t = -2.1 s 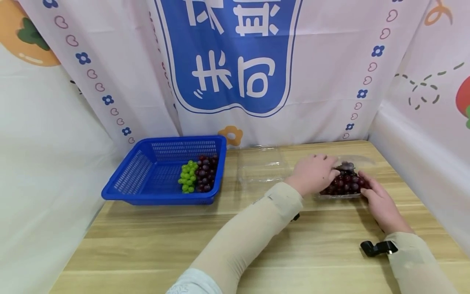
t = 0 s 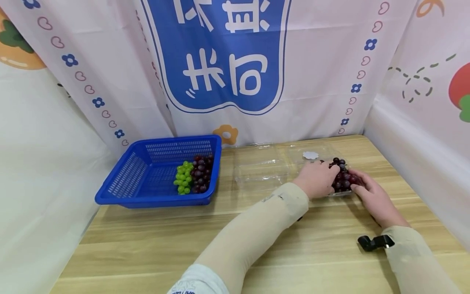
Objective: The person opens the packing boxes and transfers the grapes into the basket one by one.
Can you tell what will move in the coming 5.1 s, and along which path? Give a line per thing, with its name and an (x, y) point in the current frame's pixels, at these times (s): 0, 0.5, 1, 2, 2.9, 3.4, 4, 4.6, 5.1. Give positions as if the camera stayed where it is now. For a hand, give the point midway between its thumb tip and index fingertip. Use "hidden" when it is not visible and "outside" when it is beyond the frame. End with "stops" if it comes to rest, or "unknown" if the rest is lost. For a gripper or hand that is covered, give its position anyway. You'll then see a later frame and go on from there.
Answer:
bunch of red grapes: (341, 182) (341, 181) (342, 180) (344, 173) (335, 157) (306, 139) (301, 136) (250, 115) (185, 119)
left hand: (330, 181) (330, 175) (329, 170) (337, 172) (320, 158) (294, 127) (295, 117) (248, 96) (182, 101)

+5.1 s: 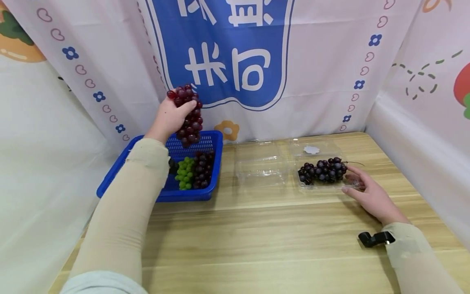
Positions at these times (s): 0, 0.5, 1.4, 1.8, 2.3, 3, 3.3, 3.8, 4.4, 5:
bunch of red grapes: (187, 114) (168, 148) (170, 168) (169, 173) (170, 174) stops
left hand: (184, 96) (168, 138) (165, 151) (166, 159) (167, 161) (195, 141) (221, 136) (261, 139) (313, 163) (331, 173)

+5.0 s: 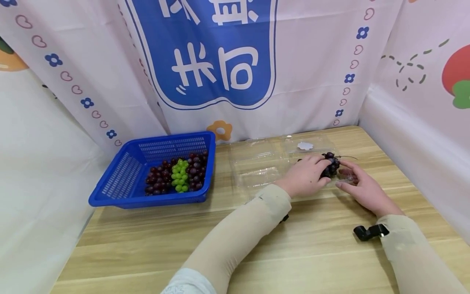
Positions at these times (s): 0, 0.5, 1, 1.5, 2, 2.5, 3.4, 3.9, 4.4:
bunch of black grapes: (322, 165) (323, 165) (323, 165) (322, 168) (323, 170) (323, 160) (248, 118) (169, 112) (130, 141)
left hand: (324, 169) (322, 169) (322, 164) (319, 172) (317, 173) (319, 164) (235, 91) (164, 91) (124, 122)

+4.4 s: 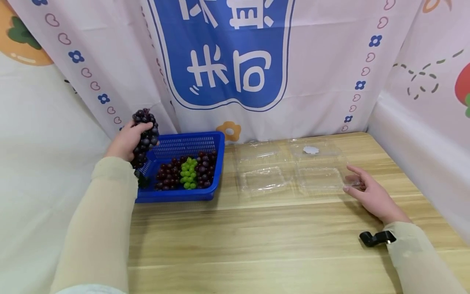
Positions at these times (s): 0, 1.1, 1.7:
bunch of black grapes: (145, 137) (152, 172) (154, 171)
left hand: (139, 118) (148, 156) (157, 140)

